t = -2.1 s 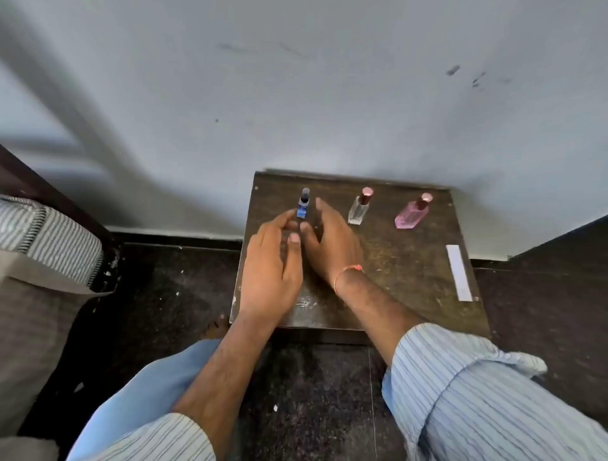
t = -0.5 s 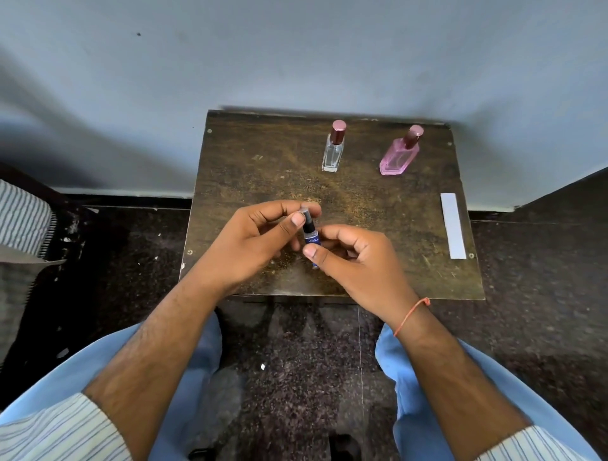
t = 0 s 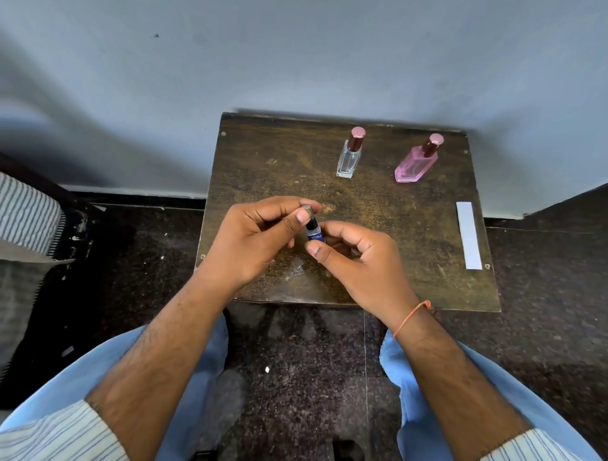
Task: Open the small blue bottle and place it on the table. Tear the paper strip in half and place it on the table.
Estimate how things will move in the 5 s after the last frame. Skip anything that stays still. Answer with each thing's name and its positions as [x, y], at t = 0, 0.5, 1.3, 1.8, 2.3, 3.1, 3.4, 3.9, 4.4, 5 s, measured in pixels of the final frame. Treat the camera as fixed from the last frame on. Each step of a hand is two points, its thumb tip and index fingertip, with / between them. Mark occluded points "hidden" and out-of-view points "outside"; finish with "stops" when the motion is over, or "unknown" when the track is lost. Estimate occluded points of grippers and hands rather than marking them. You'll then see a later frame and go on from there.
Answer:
small blue bottle: [314, 234] [315, 233] [312, 248] [340, 233] [346, 244] stops
small clear plastic cap: [308, 211] [305, 209] [272, 182] [275, 223] stops
white paper strip: [468, 235] [468, 235] [468, 235] [468, 235] [468, 235] [469, 236] [479, 236] [486, 232] [465, 197] [364, 194]
left hand: [300, 216]/[312, 208] [298, 212]/[308, 206] [266, 181]/[276, 179] [277, 223]/[278, 211] [279, 230]/[281, 214] [309, 208]/[305, 188] [316, 209]/[315, 190] [311, 206]/[312, 187] [306, 197]/[310, 179] [332, 197]/[351, 193]
right hand: [315, 244]/[313, 228] [314, 243]/[312, 227] [312, 262]/[313, 245] [338, 246]/[345, 226] [346, 256]/[346, 228] [477, 241]/[496, 233] [490, 238]/[497, 241] [485, 240]/[492, 241] [465, 218]/[469, 214] [377, 211]/[372, 210]

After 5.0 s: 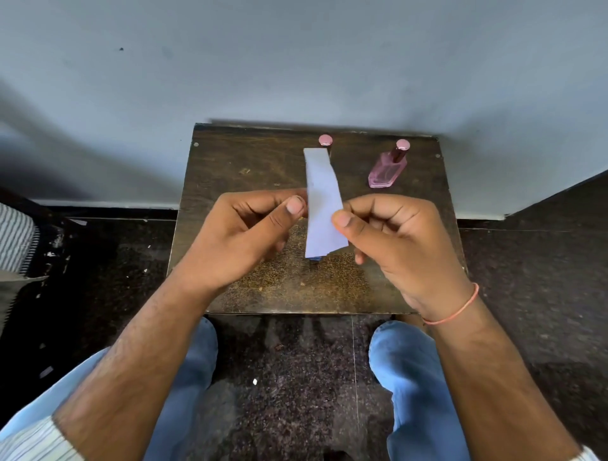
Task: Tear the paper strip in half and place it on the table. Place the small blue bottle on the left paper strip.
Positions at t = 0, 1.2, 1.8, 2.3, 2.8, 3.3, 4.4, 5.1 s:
white paper strip: [324, 202] [284, 194] [255, 183] [269, 204] [288, 213] [364, 214] [448, 249] [441, 246]
white paper strip: hidden [305, 247] [305, 259] [317, 228] [313, 260] [281, 232] stops
left hand: [292, 206]/[313, 201] [272, 197]/[282, 190] [242, 186]/[249, 180] [266, 198]/[284, 207] [282, 210]/[291, 226] [275, 224]/[277, 209] [287, 231]/[283, 181] [282, 230]/[280, 183]
right hand: [339, 218]/[335, 217] [302, 211]/[282, 234] [292, 227]/[278, 249] [318, 215]/[312, 199] [310, 213]/[304, 210] [373, 201]/[368, 206] [445, 235]/[458, 221] [341, 249]/[345, 215]

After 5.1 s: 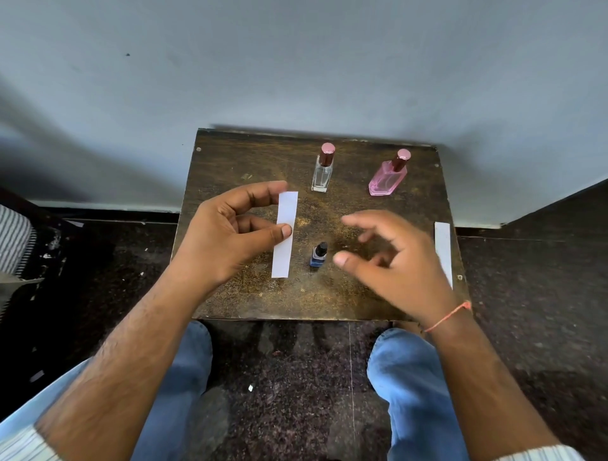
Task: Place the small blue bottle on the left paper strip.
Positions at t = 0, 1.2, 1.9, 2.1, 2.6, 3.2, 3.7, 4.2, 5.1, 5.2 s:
small blue bottle: [318, 258] [350, 250] [367, 245] [367, 245] [363, 247] [361, 248] [352, 253] [339, 242] [294, 224] [292, 222]
white paper strip: [284, 235] [282, 235] [312, 261] [313, 262] [312, 263] [312, 263] [292, 236] [288, 230] [250, 220] [250, 217]
left hand: [285, 236]/[284, 189] [285, 235]/[281, 192] [318, 258]/[320, 214] [318, 262]/[320, 217] [318, 263]/[319, 218] [318, 261]/[320, 217] [297, 238]/[291, 195] [284, 227]/[270, 177] [234, 230]/[237, 216] [230, 228]/[234, 214]
right hand: [343, 255]/[346, 222] [349, 230]/[336, 235] [349, 218]/[344, 217] [351, 221]/[350, 212] [345, 223]/[346, 217] [344, 225]/[344, 221] [315, 241]/[314, 247] [305, 238]/[302, 244] [266, 217]/[276, 236] [265, 216]/[280, 237]

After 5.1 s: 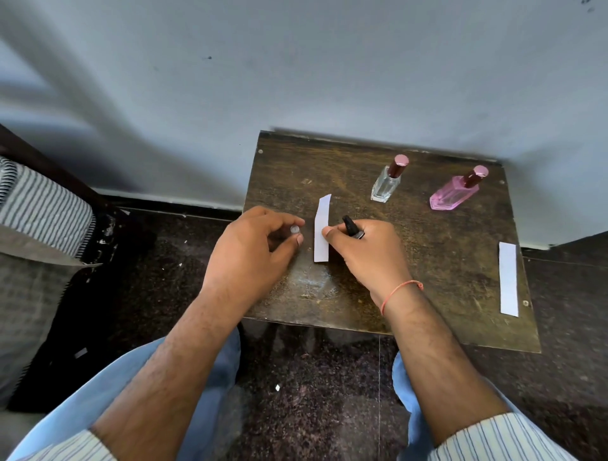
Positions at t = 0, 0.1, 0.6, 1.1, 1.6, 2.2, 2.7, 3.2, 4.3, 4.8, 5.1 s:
small blue bottle: [357, 234] [355, 231] [349, 227] [350, 228] [370, 238] [392, 251] [385, 249] [360, 238] [330, 196] [321, 191] [321, 189]
small clear plastic cap: [295, 230] [295, 230] [286, 229] [292, 226] [334, 224] [374, 236] [363, 232] [343, 218] [342, 180] [328, 175] [325, 173]
left hand: [298, 235]/[302, 222] [295, 234]/[299, 220] [290, 234]/[294, 221] [296, 230]/[298, 218] [334, 220]/[342, 215] [367, 236]/[375, 226] [355, 239]/[363, 227] [343, 231]/[351, 218] [321, 254]/[321, 216] [291, 223]/[289, 195] [291, 224]/[288, 195]
right hand: [327, 225]/[335, 244] [326, 223]/[338, 245] [324, 220]/[335, 240] [326, 221]/[334, 227] [360, 241]/[363, 234] [379, 258]/[382, 231] [368, 259]/[380, 230] [346, 247]/[363, 219] [336, 200]/[339, 183] [329, 195]/[327, 176] [327, 194]/[324, 173]

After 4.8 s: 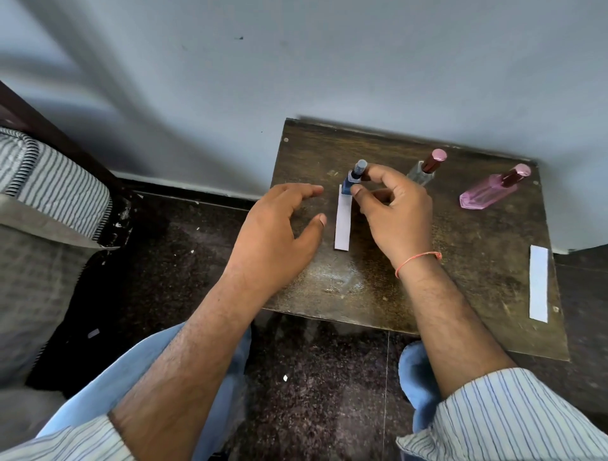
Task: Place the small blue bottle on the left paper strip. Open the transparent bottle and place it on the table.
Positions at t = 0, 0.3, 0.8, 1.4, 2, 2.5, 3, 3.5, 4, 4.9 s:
transparent glass bottle: [420, 175] [420, 175] [420, 175] [420, 175] [420, 175] [415, 183] [393, 210] [405, 237] [442, 229] [443, 245]
metallic pink bottle cap: [435, 160] [435, 160] [435, 160] [435, 160] [435, 160] [430, 162] [401, 182] [394, 209] [414, 251] [400, 283]
left hand: [320, 215]/[319, 186] [320, 216]/[317, 186] [325, 218]/[323, 189] [358, 222]/[364, 207] [364, 224]/[376, 223] [360, 224]/[372, 223] [359, 215]/[364, 190] [389, 214]/[399, 198] [412, 262]/[413, 247] [407, 299]/[413, 266]
right hand: [358, 188]/[357, 168] [356, 187]/[355, 165] [357, 199]/[365, 172] [418, 198]/[435, 191] [412, 195]/[439, 164] [410, 193]/[434, 160] [393, 214]/[399, 192] [396, 241]/[400, 222] [439, 234]/[444, 213] [440, 256]/[444, 222]

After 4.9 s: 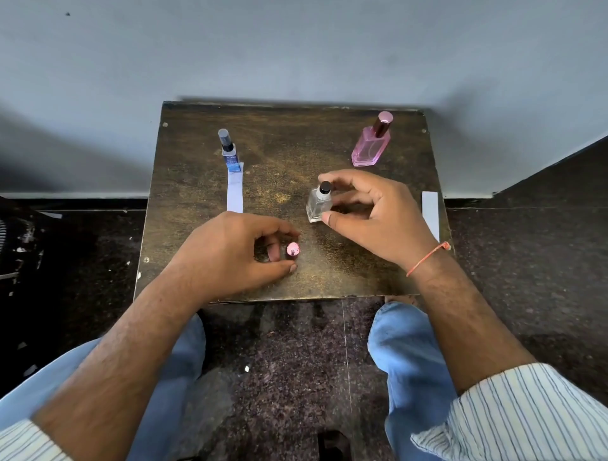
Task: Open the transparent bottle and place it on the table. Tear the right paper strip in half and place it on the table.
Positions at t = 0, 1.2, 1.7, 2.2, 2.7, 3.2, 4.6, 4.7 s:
white paper strip: [431, 217] [436, 216] [351, 236] [301, 240] [292, 238] [291, 234] [283, 214] [278, 211]
left hand: [296, 265]/[300, 231] [288, 204]/[289, 201] [301, 234]/[303, 229] [282, 238]/[290, 231] [272, 230]/[283, 232] [279, 226]/[283, 236] [270, 220]/[279, 190] [269, 217]/[281, 192]
right hand: [326, 216]/[322, 182] [426, 213]/[437, 215] [353, 234]/[356, 241] [305, 236]/[301, 239] [298, 234]/[292, 240] [297, 228]/[293, 227] [279, 240]/[284, 203] [277, 239]/[284, 203]

